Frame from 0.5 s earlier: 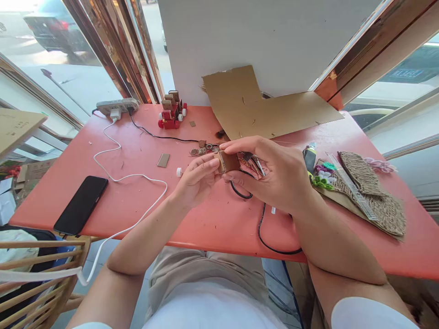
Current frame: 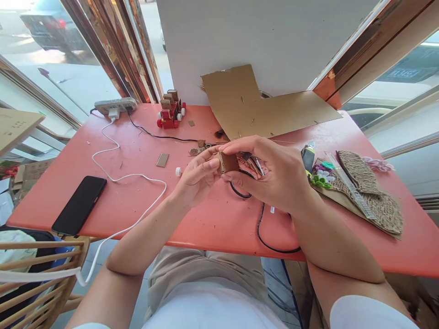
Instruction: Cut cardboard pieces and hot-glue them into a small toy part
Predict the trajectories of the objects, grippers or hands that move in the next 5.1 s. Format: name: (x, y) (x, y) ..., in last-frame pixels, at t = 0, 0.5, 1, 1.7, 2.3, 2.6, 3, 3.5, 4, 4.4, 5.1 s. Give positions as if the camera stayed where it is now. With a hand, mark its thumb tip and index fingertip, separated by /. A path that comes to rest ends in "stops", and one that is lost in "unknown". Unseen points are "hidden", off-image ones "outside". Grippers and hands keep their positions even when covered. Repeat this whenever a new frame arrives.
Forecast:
right hand: (217, 171)/(217, 161) (219, 171)/(219, 163) (219, 172)/(220, 165) (224, 174)/(220, 168) (225, 173)/(221, 169) (226, 172)/(221, 169) (224, 173)/(217, 165) (224, 173)/(216, 162) (221, 174)/(215, 162) (224, 169)/(218, 167) (221, 169)/(213, 156)

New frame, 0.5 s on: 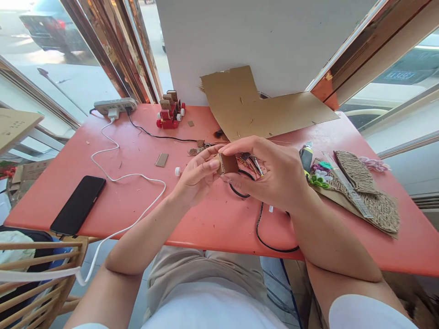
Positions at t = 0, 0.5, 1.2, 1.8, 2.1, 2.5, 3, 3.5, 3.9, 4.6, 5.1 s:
small folded cardboard piece: (228, 164) (228, 164) (228, 166) (228, 167) (228, 167) (228, 167) (226, 166) (228, 168) (227, 166) (226, 161) (212, 146)
left hand: (221, 158)/(225, 150) (224, 159)/(225, 150) (225, 161)/(227, 151) (226, 161)/(225, 150) (226, 161)/(225, 149) (224, 160)/(224, 160) (222, 160)/(222, 162) (223, 162)/(226, 156) (224, 161)/(223, 146) (221, 156)/(222, 154) (205, 141)/(210, 143)
right hand: (218, 170)/(218, 162) (218, 171)/(219, 164) (223, 173)/(219, 167) (224, 172)/(220, 168) (225, 171)/(220, 168) (223, 172)/(216, 164) (223, 173)/(215, 161) (220, 173)/(214, 161) (223, 168)/(218, 167) (220, 168)/(212, 155) (235, 150)/(231, 146)

